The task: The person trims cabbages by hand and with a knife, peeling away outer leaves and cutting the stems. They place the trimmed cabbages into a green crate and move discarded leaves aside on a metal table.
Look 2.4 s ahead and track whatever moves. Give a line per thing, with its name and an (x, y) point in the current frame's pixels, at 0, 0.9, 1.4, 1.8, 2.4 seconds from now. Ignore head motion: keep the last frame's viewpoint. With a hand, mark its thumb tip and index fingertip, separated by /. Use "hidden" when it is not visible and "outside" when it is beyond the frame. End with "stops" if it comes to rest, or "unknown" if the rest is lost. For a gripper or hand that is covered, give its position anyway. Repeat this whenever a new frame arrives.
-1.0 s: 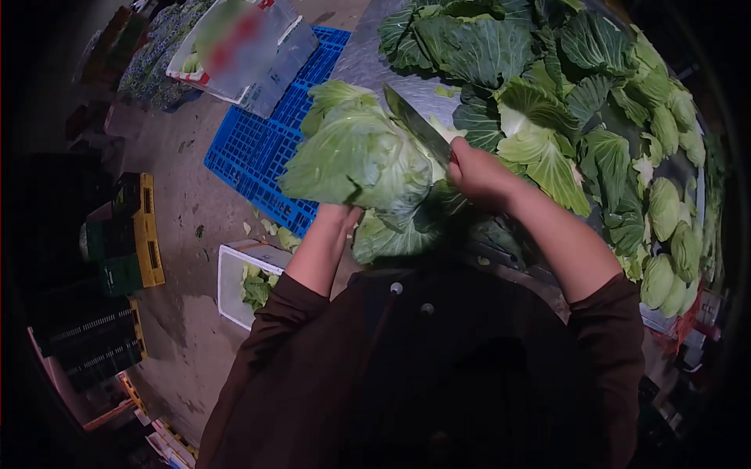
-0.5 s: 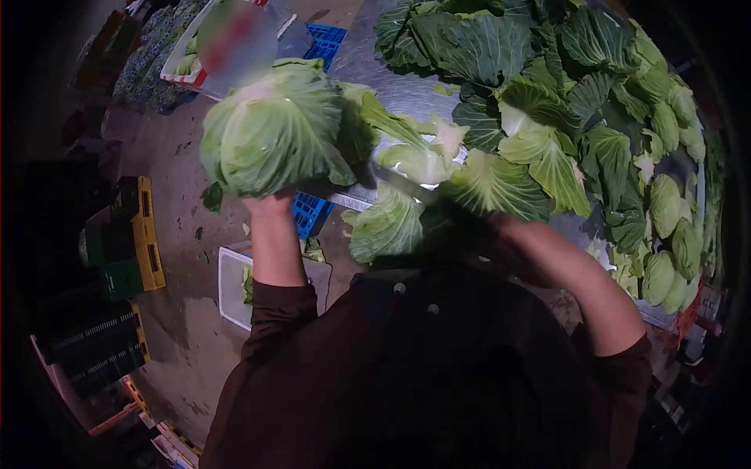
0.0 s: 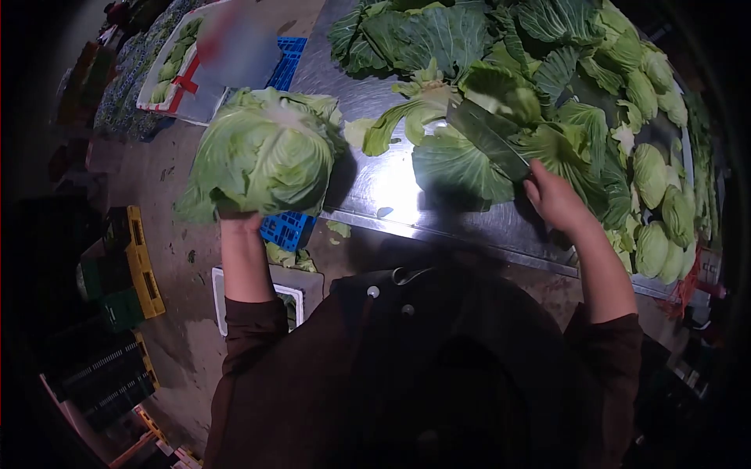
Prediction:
large green cabbage: (270, 152) (430, 158) (443, 168) (438, 132) (431, 144)
knife with red handle: (499, 150) (591, 184) stops
ribbed yellow-green cabbage leaf: (554, 152) (564, 164) stops
pale yellow-green cabbage leaf: (581, 127) (558, 108) stops
left hand: (223, 153)/(243, 130) (417, 147)/(426, 134) (452, 217)/(466, 161) (428, 172)/(443, 111) (428, 182)/(410, 114)
right hand: (524, 187)/(529, 176) (450, 176)/(452, 137) (468, 233)/(459, 224) (467, 220)/(451, 194) (463, 136)/(465, 128)

